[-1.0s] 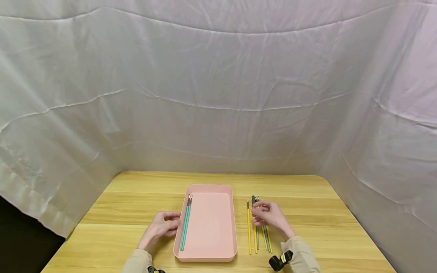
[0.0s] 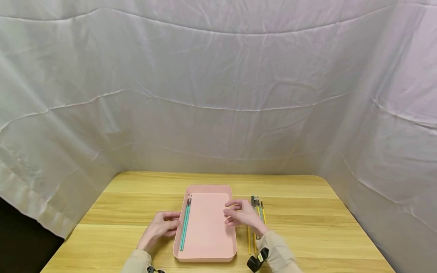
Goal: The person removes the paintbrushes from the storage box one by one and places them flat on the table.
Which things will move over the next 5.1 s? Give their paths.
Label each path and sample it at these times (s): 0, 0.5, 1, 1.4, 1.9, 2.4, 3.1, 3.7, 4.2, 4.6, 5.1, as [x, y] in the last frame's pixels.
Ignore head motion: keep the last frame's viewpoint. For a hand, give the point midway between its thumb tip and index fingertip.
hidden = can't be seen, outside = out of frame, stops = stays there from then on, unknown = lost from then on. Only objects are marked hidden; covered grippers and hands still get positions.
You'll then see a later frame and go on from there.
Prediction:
teal paintbrush: [186, 223] [186, 223] [186, 223] [186, 223] [186, 223] [186, 223] [190, 223] [191, 223] [194, 222] [201, 220] [214, 221]
right hand: [226, 209] [211, 209] [198, 209] [193, 211] [192, 212] [191, 214] [190, 215] [191, 217] [195, 215] [201, 212] [213, 212]

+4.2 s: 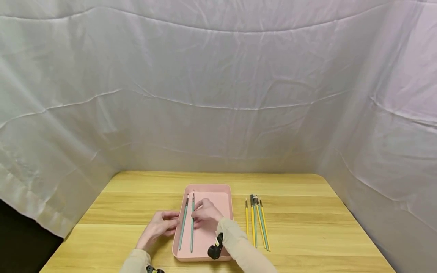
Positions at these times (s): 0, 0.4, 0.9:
teal paintbrush: [193, 221] [200, 219] [212, 219]
right hand: [194, 214] [200, 211] [212, 211]

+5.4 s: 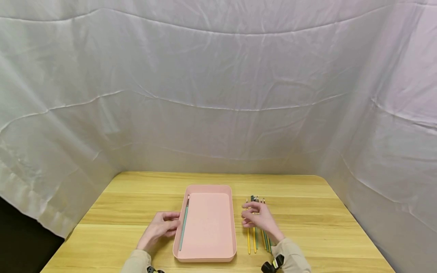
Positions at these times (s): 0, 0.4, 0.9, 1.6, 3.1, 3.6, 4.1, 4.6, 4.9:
right hand: [244, 210] [233, 209] [218, 208] [200, 207] [187, 215] stops

